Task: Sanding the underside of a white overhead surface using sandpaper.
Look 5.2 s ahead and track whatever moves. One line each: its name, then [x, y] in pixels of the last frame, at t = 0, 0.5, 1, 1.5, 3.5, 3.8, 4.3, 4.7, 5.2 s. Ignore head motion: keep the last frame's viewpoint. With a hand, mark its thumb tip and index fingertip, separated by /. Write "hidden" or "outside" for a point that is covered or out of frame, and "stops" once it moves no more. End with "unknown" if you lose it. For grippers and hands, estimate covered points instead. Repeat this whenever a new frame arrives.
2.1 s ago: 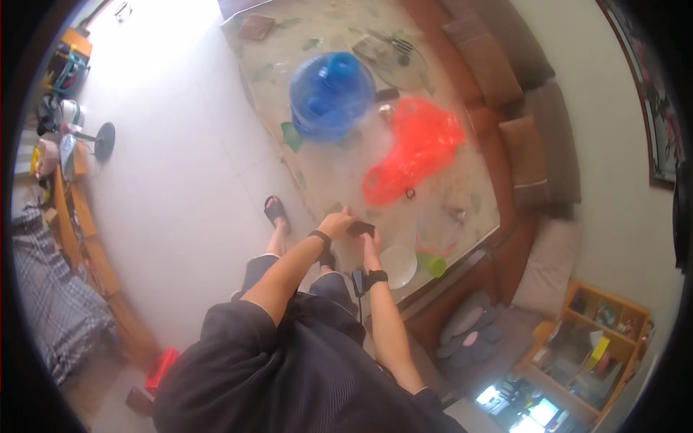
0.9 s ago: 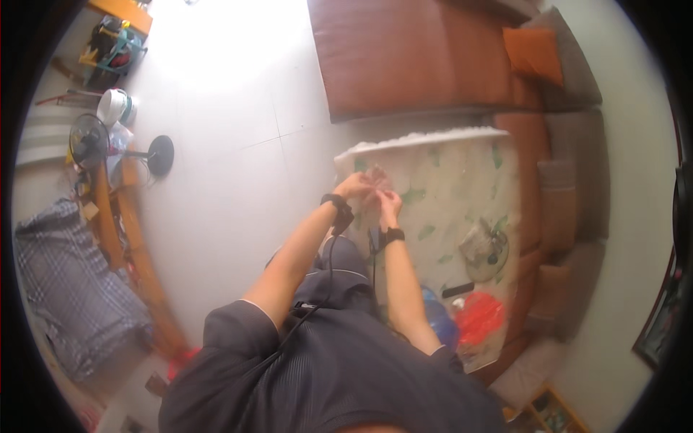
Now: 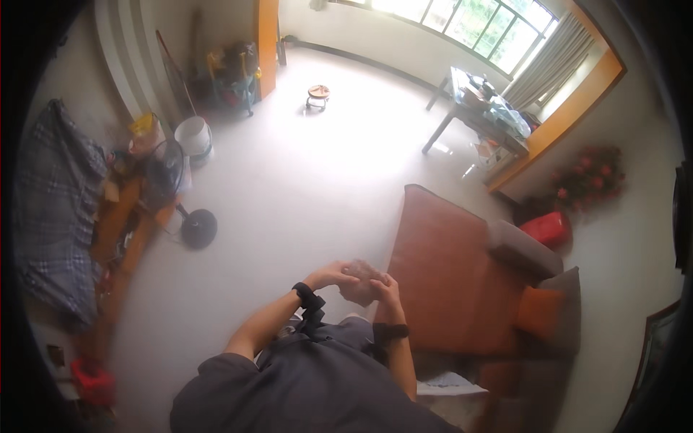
pinkish-brown cloth: [361, 283] [338, 210] [329, 146] [350, 112] [344, 51] [346, 45] [353, 46] [359, 41] [349, 31]
left hand: [357, 282]/[361, 273] [338, 202]/[339, 202] [325, 137]/[328, 136] [352, 101]/[355, 108] [342, 44]/[344, 48] [346, 38]/[347, 42] [353, 40]/[353, 44] [357, 40]/[357, 42] [349, 27]/[350, 29]
right hand: [369, 281]/[371, 275] [349, 202]/[345, 197] [341, 140]/[333, 134] [360, 106]/[355, 108] [349, 47]/[346, 47] [350, 43]/[347, 44] [356, 43]/[353, 44] [363, 35]/[362, 36] [354, 29]/[354, 28]

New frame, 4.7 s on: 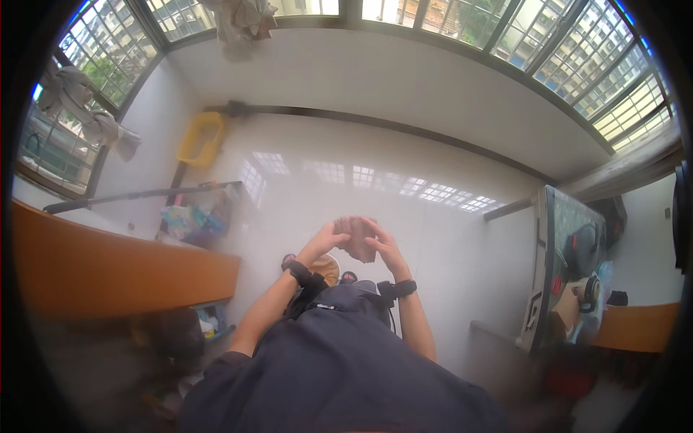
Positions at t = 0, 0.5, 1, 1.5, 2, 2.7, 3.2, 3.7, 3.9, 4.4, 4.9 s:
pinkish-brown cloth: [356, 237] [320, 196] [289, 174] [283, 156] [315, 135] [329, 121] [316, 111] [305, 102] [306, 100] [320, 92] [332, 95]
left hand: [348, 237]/[351, 229] [316, 190]/[321, 183] [284, 167]/[291, 164] [278, 152]/[284, 150] [309, 132]/[309, 133] [330, 118]/[320, 116] [312, 105]/[313, 102] [298, 98]/[300, 97] [299, 98]/[300, 98] [315, 88]/[312, 92] [329, 93]/[324, 93]
right hand: [364, 240]/[360, 219] [331, 201]/[332, 180] [295, 174]/[297, 159] [290, 154]/[290, 141] [323, 132]/[318, 124] [342, 118]/[333, 115] [324, 110]/[321, 107] [314, 96]/[311, 95] [315, 94]/[311, 93] [330, 86]/[325, 89] [331, 91]/[330, 91]

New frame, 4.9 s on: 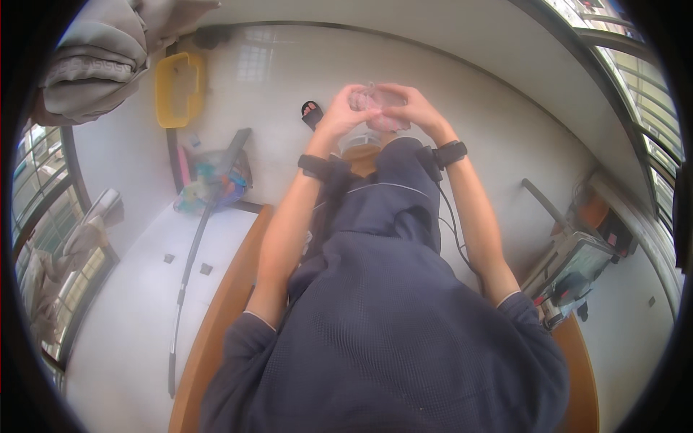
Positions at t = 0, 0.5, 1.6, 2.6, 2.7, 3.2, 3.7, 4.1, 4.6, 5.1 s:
pinkish-brown cloth: [381, 109] [337, 115] [337, 59] [326, 66] [313, 61] [323, 35] [329, 25] [332, 23] [345, 40] [338, 45]
left hand: [377, 111]/[365, 88] [338, 116]/[337, 99] [341, 65]/[339, 55] [327, 75]/[325, 60] [315, 70]/[312, 54] [324, 39]/[318, 18] [323, 35]/[326, 21] [324, 28]/[324, 22] [332, 47]/[332, 41] [324, 43]/[323, 39]
right hand: [381, 111]/[376, 88] [344, 112]/[338, 99] [336, 70]/[336, 53] [329, 75]/[320, 63] [314, 72]/[308, 61] [319, 49]/[315, 36] [329, 42]/[329, 14] [336, 43]/[334, 17] [348, 53]/[349, 27] [345, 58]/[341, 32]

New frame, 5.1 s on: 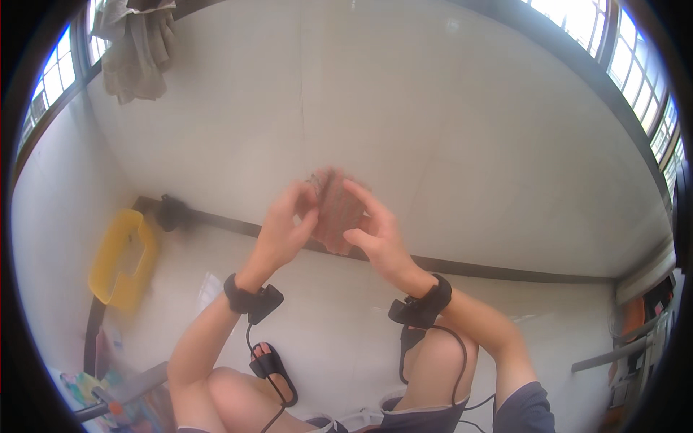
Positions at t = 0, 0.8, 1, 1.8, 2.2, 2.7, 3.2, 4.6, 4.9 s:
pinkish-brown cloth: [337, 211] [362, 182] [368, 159] [401, 143] [370, 73] [359, 49] [353, 47] [415, 74] [402, 81]
left hand: [313, 210]/[311, 199] [340, 189]/[342, 179] [340, 164]/[346, 153] [378, 132]/[385, 114] [348, 74]/[358, 44] [341, 60]/[346, 21] [366, 73]/[363, 43] [396, 90]/[407, 55] [390, 92]/[397, 58]
right hand: [349, 232]/[345, 182] [369, 184]/[364, 150] [377, 164]/[361, 132] [428, 148]/[414, 91] [384, 78]/[377, 50] [362, 68]/[371, 27] [373, 69]/[367, 42] [431, 79]/[431, 55] [412, 85]/[409, 61]

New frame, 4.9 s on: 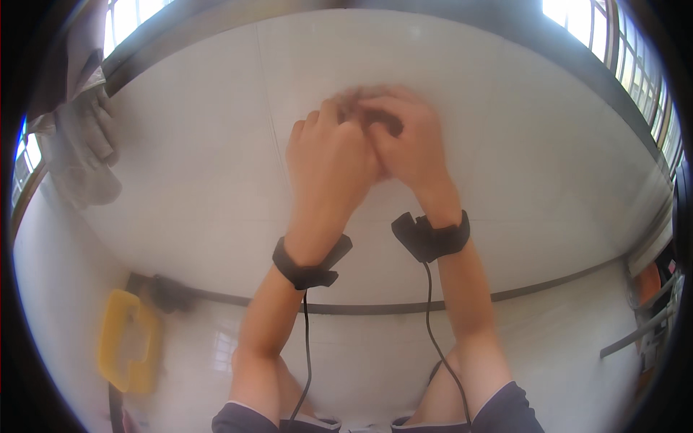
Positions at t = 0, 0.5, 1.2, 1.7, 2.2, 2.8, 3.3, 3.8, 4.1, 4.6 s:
pinkish-brown cloth: [369, 116] [343, 90] [348, 134] [371, 112] [406, 120] [358, 140] [313, 94] [306, 153] [313, 119] [341, 112]
left hand: [358, 132]/[357, 89] [354, 128]/[332, 73] [349, 139]/[348, 100] [342, 129]/[360, 82] [370, 157]/[384, 103] [326, 137]/[337, 110] [326, 135]/[315, 92] [299, 161]/[300, 115] [311, 157]/[309, 108] [337, 129]/[339, 89]
right hand: [381, 118]/[372, 89] [365, 118]/[341, 88] [361, 120]/[349, 97] [383, 100]/[374, 77] [420, 93]/[407, 81] [369, 119]/[350, 103] [327, 120]/[314, 86] [303, 145]/[291, 117] [316, 131]/[307, 96] [340, 121]/[335, 85]

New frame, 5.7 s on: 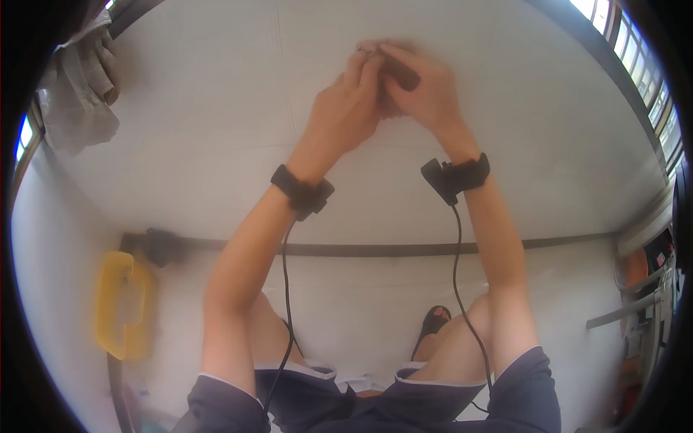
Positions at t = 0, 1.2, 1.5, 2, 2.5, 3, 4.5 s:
pinkish-brown cloth: [391, 76] [377, 66] [406, 83] [462, 115] [417, 107] [366, 138] [449, 141]
left hand: [383, 100]/[382, 65] [385, 91]/[376, 46] [394, 86]/[404, 52] [441, 119]/[456, 102] [399, 106]/[415, 92] [345, 147]/[361, 112] [431, 152]/[447, 123]
right hand: [388, 79]/[385, 56] [372, 71]/[367, 43] [403, 74]/[409, 57] [466, 109]/[466, 89] [424, 111]/[421, 85] [370, 142]/[358, 100] [449, 152]/[453, 117]

